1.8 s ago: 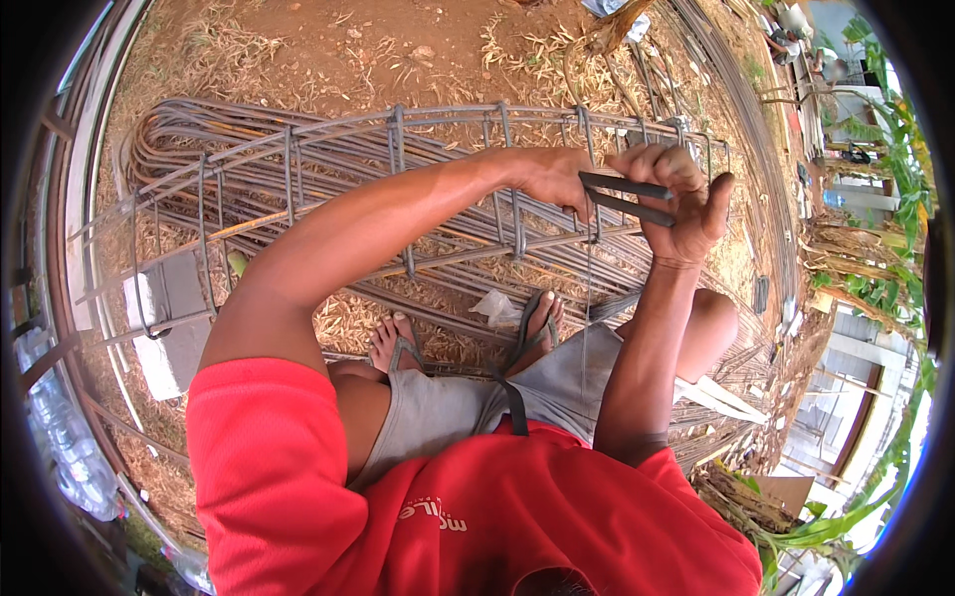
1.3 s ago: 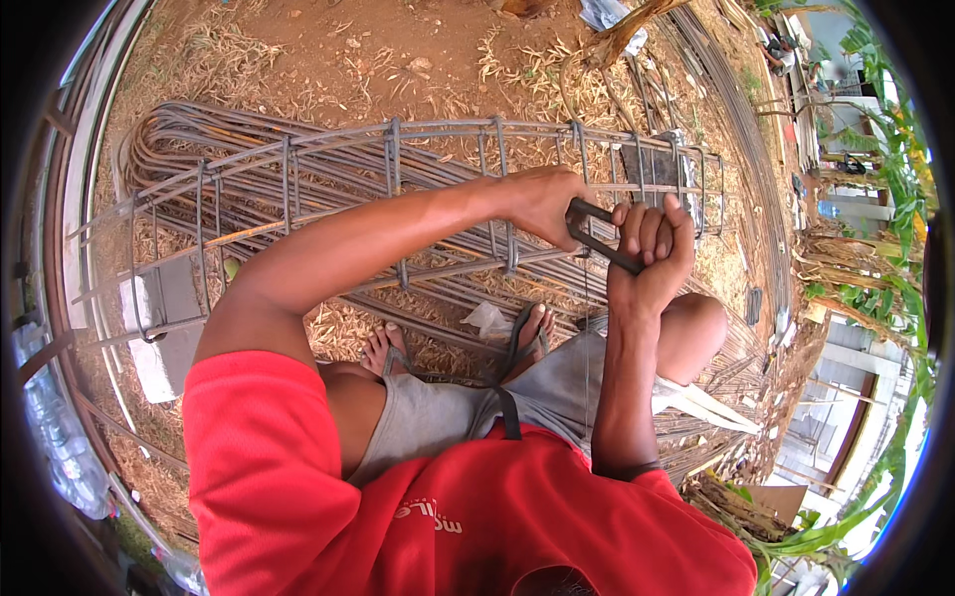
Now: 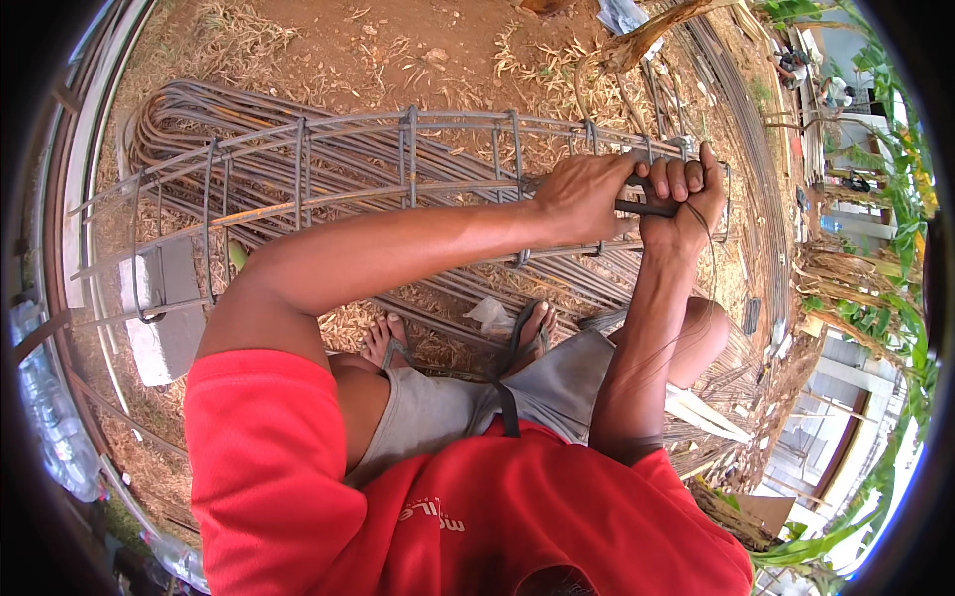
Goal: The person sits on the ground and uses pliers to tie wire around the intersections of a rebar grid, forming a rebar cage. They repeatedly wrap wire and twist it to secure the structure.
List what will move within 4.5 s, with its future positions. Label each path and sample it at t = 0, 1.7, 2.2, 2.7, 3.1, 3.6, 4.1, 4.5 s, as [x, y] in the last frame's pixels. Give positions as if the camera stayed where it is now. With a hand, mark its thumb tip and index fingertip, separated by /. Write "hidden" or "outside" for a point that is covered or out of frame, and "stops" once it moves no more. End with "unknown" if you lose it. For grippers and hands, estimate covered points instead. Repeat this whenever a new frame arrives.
dark metal pliers with yellow marks: [597, 189] [589, 192] [599, 188] [591, 107] [568, 35] [553, 52] [623, 226] [591, 318]
thin tie wire: [704, 246] [652, 222] [685, 222] [661, 218] [722, 259] [682, 381] hidden hidden
left hand: [631, 216]/[626, 179] [607, 239]/[597, 235] [615, 230]/[619, 224] [584, 129]/[608, 122] [567, 55]/[607, 26] [594, 90]/[588, 42] [637, 305]/[642, 245] [606, 372]/[627, 341]
right hand: [711, 149]/[696, 189] [730, 171]/[677, 163] [723, 184]/[700, 197] [682, 196]/[665, 169] [745, 251]/[734, 235] [689, 402]/[684, 387] [722, 314]/[663, 301] [638, 368]/[589, 320]

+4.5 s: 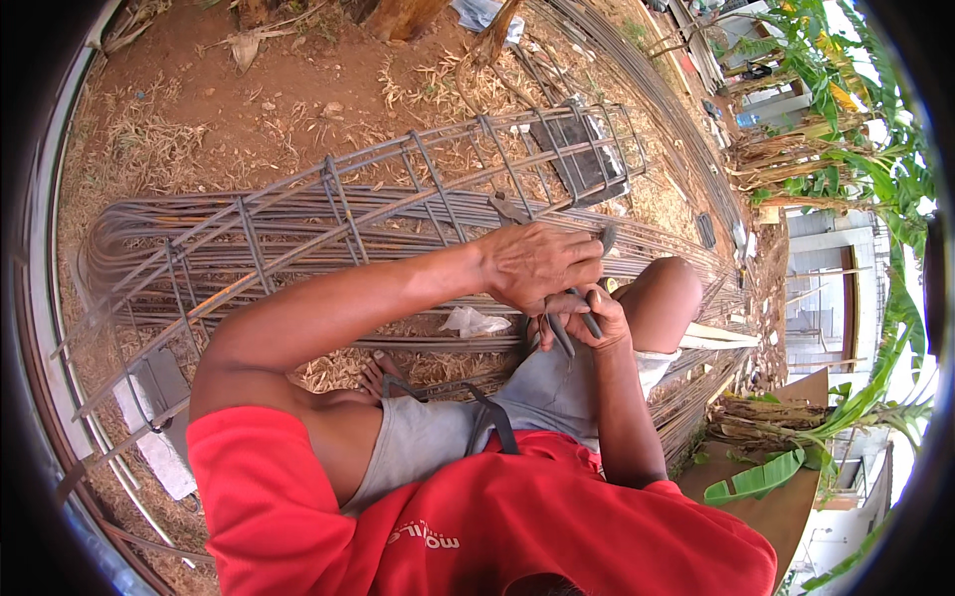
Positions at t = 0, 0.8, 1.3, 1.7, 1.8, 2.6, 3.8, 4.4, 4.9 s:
dark metal pliers with yellow marks: [545, 271] [495, 209] [486, 211] stops
thin tie wire: hidden [539, 247] [566, 170] [566, 173] [567, 168] [539, 168] [544, 160] [536, 166] [537, 154]
left hand: [577, 308]/[582, 273] [525, 161]/[487, 167] [542, 153]/[523, 146] [564, 174]/[553, 170] [566, 171]/[556, 168] [522, 156]/[503, 169] [536, 151]/[525, 157] [536, 169]/[531, 159] [542, 158]/[535, 160]
right hand: [603, 293]/[544, 275] [550, 181]/[524, 201] [584, 179]/[564, 179] [583, 178]/[565, 175] [583, 176]/[570, 178] [566, 172]/[558, 174] [556, 159]/[555, 170] [559, 158]/[541, 161] [550, 141]/[545, 143]

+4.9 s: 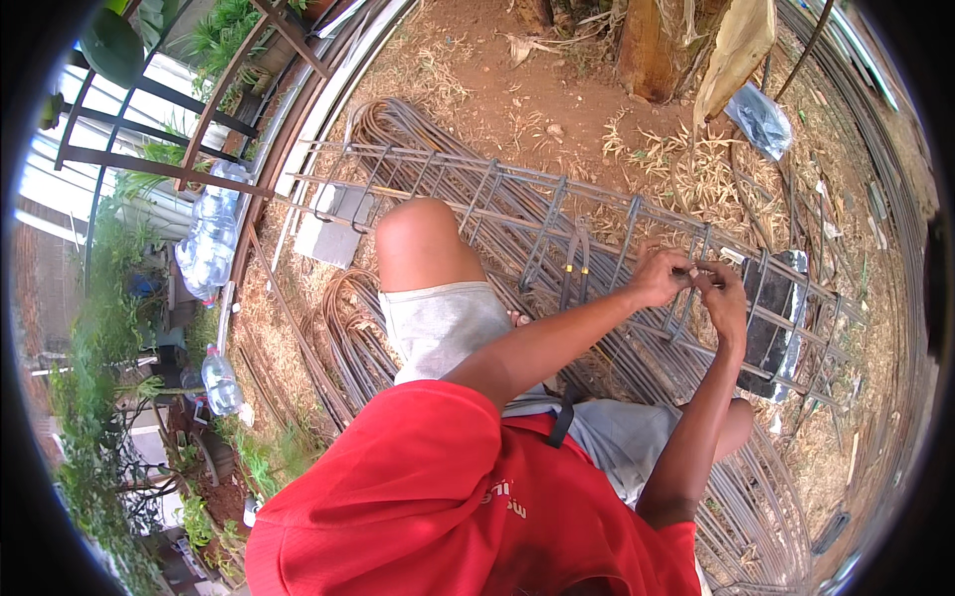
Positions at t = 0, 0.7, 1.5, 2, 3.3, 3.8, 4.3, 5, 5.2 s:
dark metal pliers with yellow marks: [576, 270] [576, 270] [569, 276] [618, 275] [730, 278] [734, 280] [734, 278] [763, 299] [762, 296]
thin tie wire: [691, 276] [692, 276] [674, 340] [744, 416] hidden hidden hidden hidden hidden
left hand: [695, 284]/[689, 281] [702, 273]/[694, 270] [561, 263]/[588, 266] [600, 278]/[623, 262] [684, 287]/[685, 279] [683, 286]/[683, 279] [680, 290]/[682, 269] [736, 300]/[738, 279] [737, 302]/[737, 289]
right hand: [705, 270]/[707, 271] [696, 277]/[701, 288] [685, 343]/[676, 354] [751, 413]/[761, 394] [748, 280]/[770, 247] [767, 244]/[761, 254] [789, 248]/[776, 253] [777, 277]/[766, 285] [771, 264]/[762, 284]

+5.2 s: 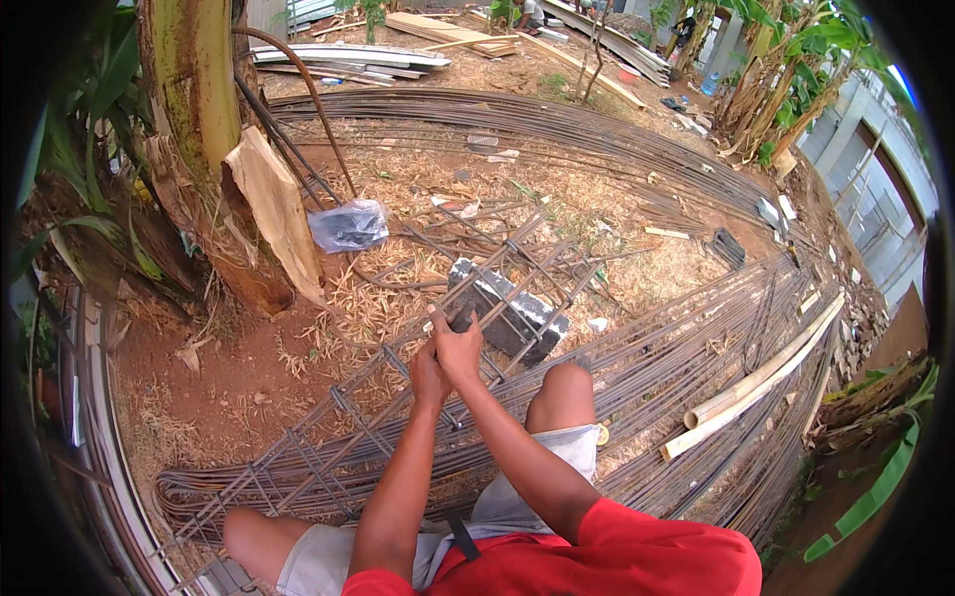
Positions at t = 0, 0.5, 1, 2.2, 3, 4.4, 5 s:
dark metal pliers with yellow marks: [455, 328] [460, 344] [450, 342] [440, 344] [445, 353] [377, 342] [371, 373]
thin tie wire: hidden hidden hidden hidden hidden [445, 365] [425, 397]
left hand: [456, 348]/[448, 341] [463, 363]/[451, 368] [463, 349]/[446, 337] [453, 340]/[446, 333] [470, 352]/[452, 342] [380, 340]/[382, 334] [374, 374]/[380, 366]
right hand: [436, 308]/[449, 321] [447, 311]/[445, 334] [461, 283]/[450, 310] [444, 289]/[434, 316] [459, 298]/[455, 327] [450, 364]/[453, 362] [401, 397]/[433, 370]

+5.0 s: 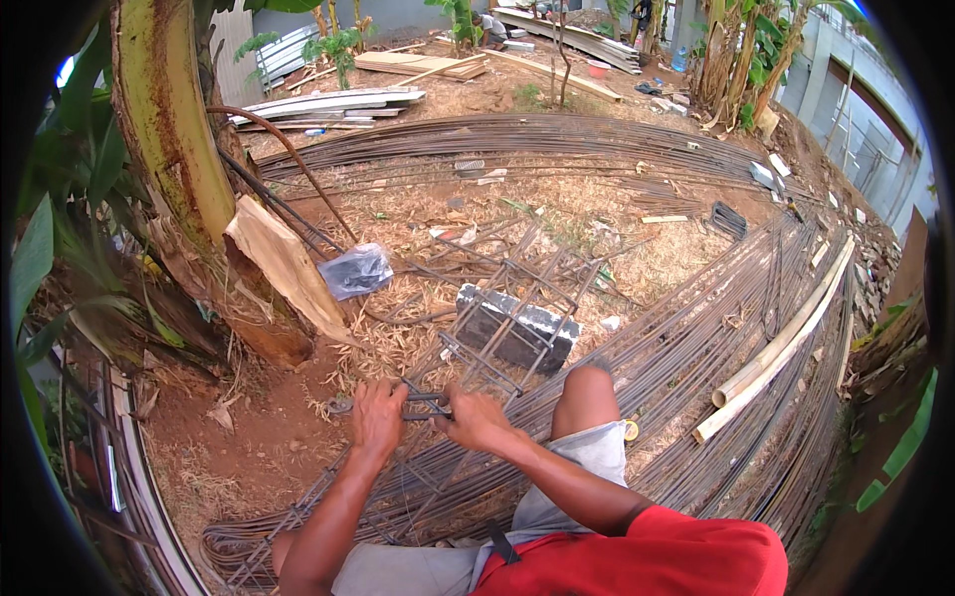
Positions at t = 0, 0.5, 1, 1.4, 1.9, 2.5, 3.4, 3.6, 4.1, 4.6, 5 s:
dark metal pliers with yellow marks: [394, 405] [398, 413] [350, 391] [366, 410] [307, 385] [295, 382] [429, 445] [434, 452] [437, 444] [411, 430] [433, 458]
thin tie wire: [448, 420] [462, 452] [434, 445] [489, 350] [503, 408] [571, 397] [482, 446] [481, 445] [477, 444] [566, 383] [551, 390]
left hand: [397, 406]/[401, 398] [400, 415]/[406, 407] [353, 393]/[349, 386] [379, 400]/[373, 390] [320, 378]/[317, 371] [306, 382]/[299, 375] [437, 451]/[442, 440] [442, 458]/[447, 448] [455, 441]/[454, 421] [427, 431]/[424, 421] [437, 479]/[447, 455]
right hand: [424, 423]/[452, 394] [440, 416]/[438, 391] [439, 426]/[435, 435] [502, 342]/[486, 355] [520, 402]/[499, 407] [584, 407]/[569, 401] [482, 443]/[474, 440] [491, 454]/[474, 454] [494, 442]/[490, 450] [572, 381]/[565, 389] [558, 386]/[554, 392]

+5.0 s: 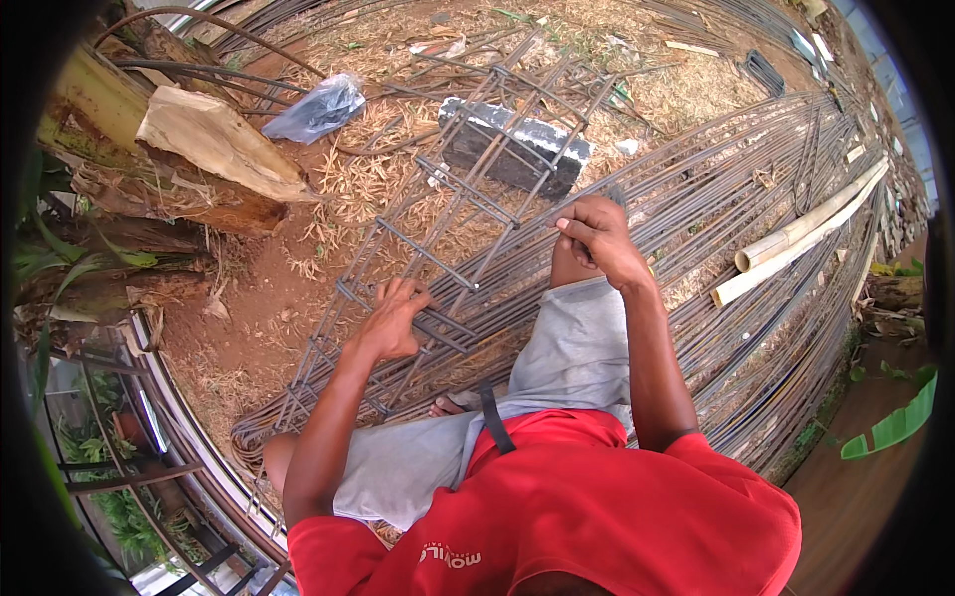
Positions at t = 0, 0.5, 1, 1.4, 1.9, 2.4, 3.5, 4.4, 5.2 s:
thin tie wire: [552, 226] [501, 223] [516, 195] [540, 163] [516, 138] [506, 139] [499, 138] [501, 132] hidden
left hand: [424, 335]/[434, 305] [461, 202]/[473, 198] [478, 156]/[485, 154] [502, 130]/[512, 141] [484, 132]/[486, 147] [488, 136]/[486, 141] [501, 145]/[500, 134] [498, 123]/[490, 127] [419, 329]/[431, 300]
right hand: [561, 222]/[556, 229] [534, 237]/[522, 240] [542, 208]/[533, 206] [573, 183]/[563, 182] [549, 141]/[543, 139] [528, 133]/[534, 130] [509, 135]/[498, 144] [503, 130]/[515, 129] [530, 111]/[535, 116]

